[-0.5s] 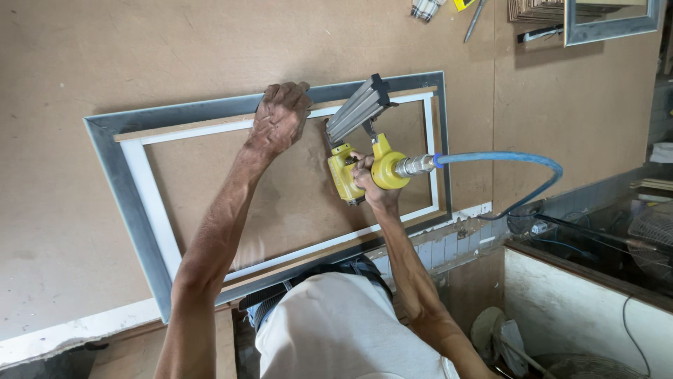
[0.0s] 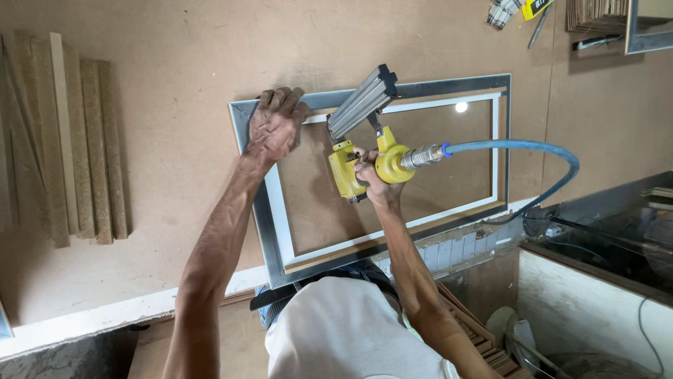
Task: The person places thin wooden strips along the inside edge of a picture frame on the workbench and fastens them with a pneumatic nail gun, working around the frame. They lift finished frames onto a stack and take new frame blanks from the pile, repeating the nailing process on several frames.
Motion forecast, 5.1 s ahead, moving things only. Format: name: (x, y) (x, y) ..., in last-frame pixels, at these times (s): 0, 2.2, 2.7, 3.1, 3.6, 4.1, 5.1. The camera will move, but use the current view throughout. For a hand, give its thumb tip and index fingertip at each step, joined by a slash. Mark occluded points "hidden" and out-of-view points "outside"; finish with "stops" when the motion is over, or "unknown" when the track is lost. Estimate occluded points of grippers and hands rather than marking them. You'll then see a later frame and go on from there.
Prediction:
yellow pneumatic nail gun: (365, 154) (331, 160) (330, 151) (329, 145) (372, 146) (376, 146) (308, 107)
short thin wooden strip: hidden hidden hidden hidden (251, 190) (251, 178) (263, 177)
right hand: (364, 166)/(371, 162) (344, 192)/(342, 176) (414, 264)/(414, 255) (349, 181)/(348, 173) (369, 163)/(373, 161) (377, 163)/(383, 166) (331, 120)/(335, 118)

